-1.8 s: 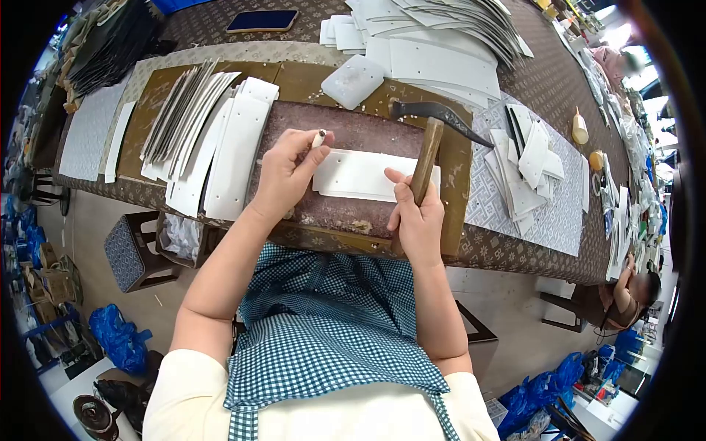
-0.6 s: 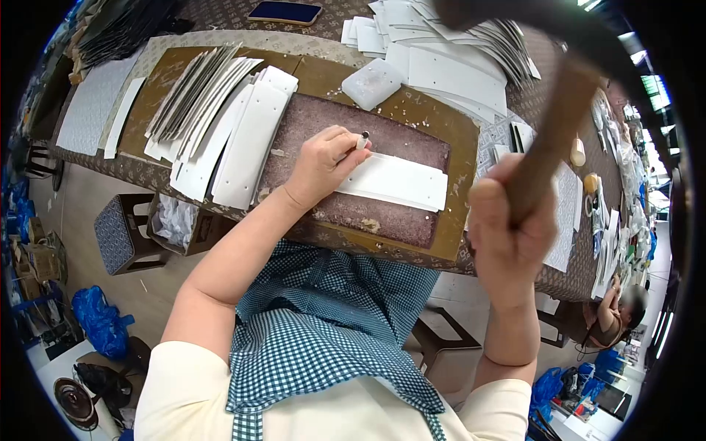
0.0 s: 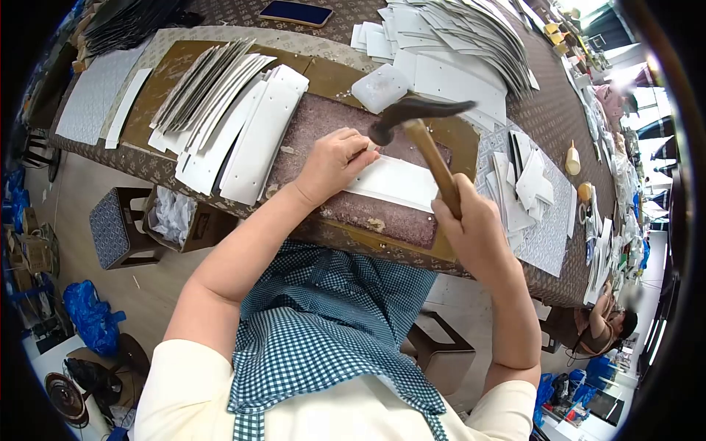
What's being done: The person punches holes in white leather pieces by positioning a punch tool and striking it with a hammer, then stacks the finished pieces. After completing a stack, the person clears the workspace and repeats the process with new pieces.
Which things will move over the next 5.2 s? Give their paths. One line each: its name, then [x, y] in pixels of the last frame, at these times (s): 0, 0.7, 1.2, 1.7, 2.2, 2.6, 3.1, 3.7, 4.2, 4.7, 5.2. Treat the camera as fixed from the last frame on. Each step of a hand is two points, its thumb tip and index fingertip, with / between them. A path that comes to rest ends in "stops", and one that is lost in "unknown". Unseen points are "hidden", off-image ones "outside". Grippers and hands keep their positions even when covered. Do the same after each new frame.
wooden-handled hammer: [428, 149] [425, 164] [426, 165] [426, 165] [421, 175] [625, 241] [472, 194] [480, 210] [479, 208] [520, 187] [598, 211]
white-wrapped hole punch: [371, 147] [359, 134] [356, 160] [364, 165] [367, 168] [369, 167] [366, 168] [432, 158] [448, 166] stops
left hand: [373, 156]/[369, 149] [369, 145]/[351, 143] [364, 171]/[364, 159] [368, 175]/[369, 166] [368, 176]/[362, 170] [368, 177]/[363, 171] [370, 177]/[373, 168] [436, 169]/[435, 162] [449, 178]/[449, 170] stops
right hand: [437, 204]/[450, 202] [404, 183]/[403, 188] [403, 182]/[402, 187] [403, 184]/[401, 189] [432, 225]/[447, 222] [561, 246]/[546, 232] [446, 207]/[443, 206] [452, 214]/[450, 213] [453, 214]/[450, 214] [506, 231]/[514, 229] [540, 227]/[542, 224]

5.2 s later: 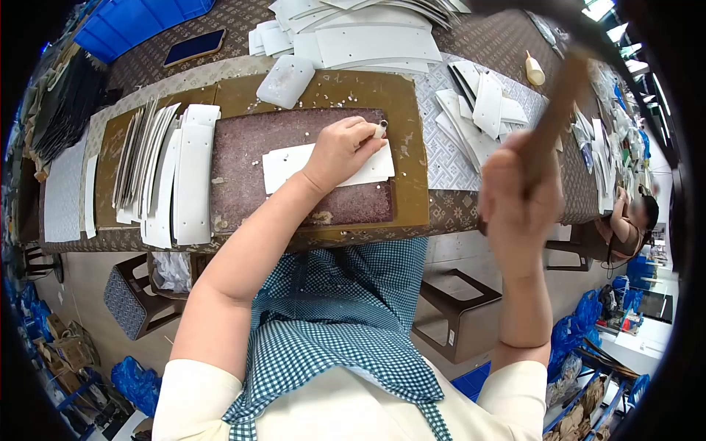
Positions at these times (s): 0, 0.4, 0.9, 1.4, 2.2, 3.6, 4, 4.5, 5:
wooden-handled hammer: [558, 110] [426, 152] [424, 152] [424, 153] [440, 169] [422, 145] [423, 147] [427, 148] [452, 165]
white-wrapped hole punch: [379, 130] [379, 132] [360, 129] [368, 146] [383, 151] [288, 127] [256, 166] [261, 171] [215, 165]
stack of white leather strips: [330, 164] [330, 164] [330, 164] [330, 164] [330, 164] [330, 164] [327, 168] [321, 173] [255, 119]
left hand: [380, 141]/[375, 136] [383, 144]/[379, 138] [372, 140]/[363, 138] [374, 161]/[376, 150] [383, 163]/[373, 158] [298, 135]/[307, 126] [269, 176]/[263, 162] [283, 190]/[266, 174] [229, 164]/[232, 148]
right hand: [481, 160]/[489, 153] [406, 170]/[403, 176] [403, 171]/[399, 173] [403, 171]/[399, 175] [448, 221]/[459, 208] [401, 164]/[399, 170] [401, 165]/[399, 168] [406, 165]/[401, 168] [431, 172]/[426, 173]

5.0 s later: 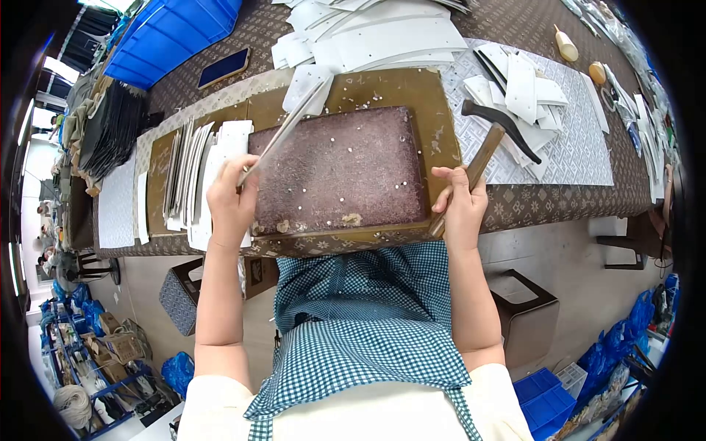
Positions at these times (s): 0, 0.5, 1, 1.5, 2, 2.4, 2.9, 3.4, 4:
wooden-handled hammer: [483, 157] [480, 157] [479, 154] [478, 153] [477, 155] [476, 152] [475, 155] [437, 141] [383, 146]
white-wrapped hole punch: [243, 176] [278, 201] [337, 133] [347, 141] [260, 184] [215, 211] [284, 157] [267, 147] [285, 155]
stack of white leather strips: [282, 130] [324, 156] [422, 94] [536, 63] stops
stack of white leather strips: [233, 149] [233, 149] [233, 149] [233, 149] [233, 149] [226, 186] [333, 181] [347, 175] [347, 175]
left hand: [257, 175]/[257, 160] [286, 204]/[288, 192] [370, 135]/[368, 121] [367, 138]/[374, 130] [205, 202]/[194, 203] [230, 209]/[217, 206] [304, 185]/[304, 173] [278, 145]/[283, 128] [293, 159]/[293, 152]
right hand: [461, 167]/[457, 168] [459, 169]/[454, 170] [457, 167]/[451, 169] [457, 169]/[451, 170] [457, 169]/[452, 170] [456, 169]/[450, 170] [455, 168]/[451, 171] [411, 175]/[411, 175] [367, 176]/[370, 178]

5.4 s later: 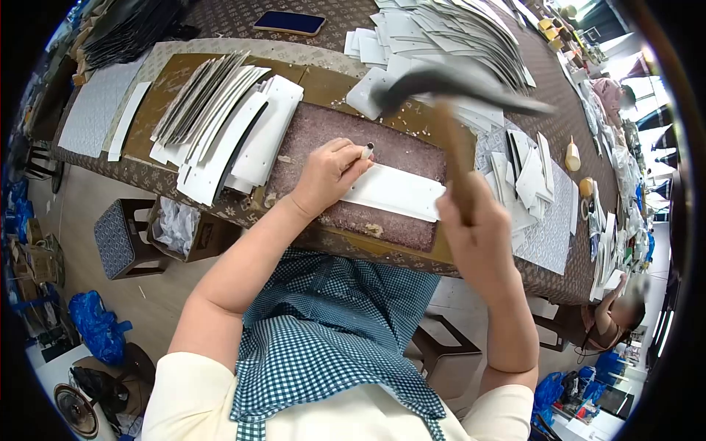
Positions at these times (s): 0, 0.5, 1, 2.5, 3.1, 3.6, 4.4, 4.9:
wooden-handled hammer: [455, 149] [426, 174] [427, 177] [438, 191] [469, 201] [473, 206] [490, 194] [511, 194]
white-wrapped hole punch: [367, 152] [364, 152] [351, 167] [362, 179] [360, 177] [370, 155] [445, 173] [447, 177]
left hand: [368, 163]/[362, 158] [366, 164]/[365, 155] [358, 181]/[357, 168] [362, 189]/[357, 182] [365, 189]/[368, 174] [379, 165]/[377, 158] [444, 184]/[445, 179] [445, 188]/[442, 181]
right hand: [441, 201]/[455, 199] [404, 194]/[402, 200] [407, 195]/[404, 201] [432, 244]/[447, 235] [445, 231]/[445, 231] [452, 216]/[447, 216] [468, 214]/[465, 220] [501, 242]/[506, 240]

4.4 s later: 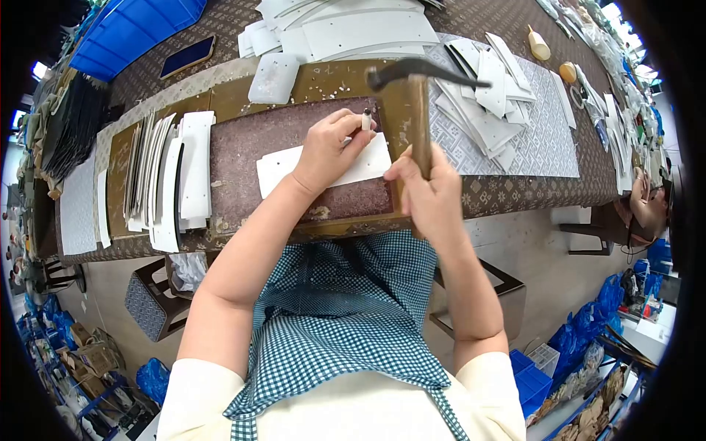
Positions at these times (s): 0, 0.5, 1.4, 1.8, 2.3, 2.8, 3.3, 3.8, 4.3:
wooden-handled hammer: [420, 121] [432, 111] [419, 147] [418, 146] [419, 147] [623, 140] [671, 224] [432, 137] [419, 139]
white-wrapped hole punch: [366, 121] [369, 125] [365, 120] [352, 128] [362, 145] [373, 146] [374, 145] [375, 146] [342, 141]
left hand: [370, 134]/[369, 128] [371, 138]/[367, 131] [370, 135]/[366, 129] [364, 139]/[354, 138] [369, 157]/[370, 148] [374, 159]/[375, 151] [374, 159]/[368, 153] [373, 158]/[375, 148] [357, 144]/[350, 147]
right hand: [402, 157]/[404, 164] [443, 176]/[453, 170] [399, 170]/[395, 174] [401, 168]/[396, 172] [400, 169]/[396, 173] [548, 183]/[536, 164] [624, 223]/[590, 197] [411, 164]/[409, 169] [396, 161]/[396, 167]

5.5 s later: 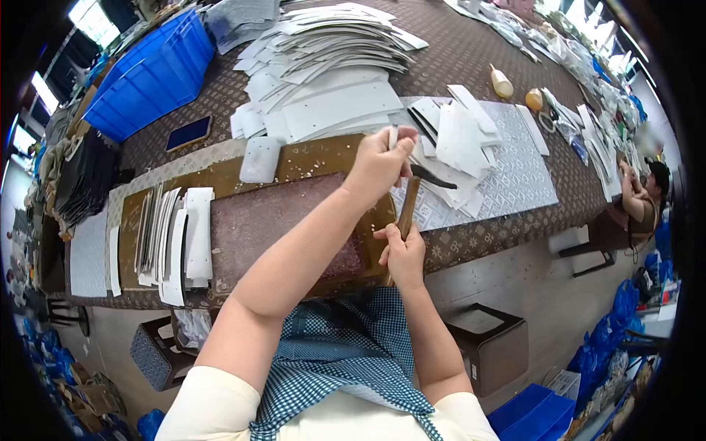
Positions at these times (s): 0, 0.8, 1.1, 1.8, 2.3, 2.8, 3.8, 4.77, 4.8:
wooden-handled hammer: [409, 202] [404, 202] [402, 202] [405, 204] [399, 205] [301, 212] [305, 211] [274, 168] [273, 206]
white-wrapped hole punch: [393, 139] [144, 290] [167, 309] [212, 311] [244, 241] [230, 225] [251, 217] [258, 217] [257, 217]
white and black leather strip stack: [173, 257] [173, 257] [178, 260] [254, 265] [299, 236] [281, 240] stops
left hand: [411, 140]/[415, 138] [156, 277]/[144, 284] [169, 295]/[177, 305] [223, 304]/[229, 301] [257, 246]/[251, 252] [238, 227]/[238, 219] [259, 225]/[257, 218] stops
right hand: [391, 224]/[391, 229] [390, 221]/[388, 224] [390, 221]/[387, 227] [391, 222]/[389, 227] [384, 227]/[384, 229] [294, 241]/[298, 242] [296, 242]/[301, 244] [283, 246]/[298, 235] [298, 249]/[309, 241]

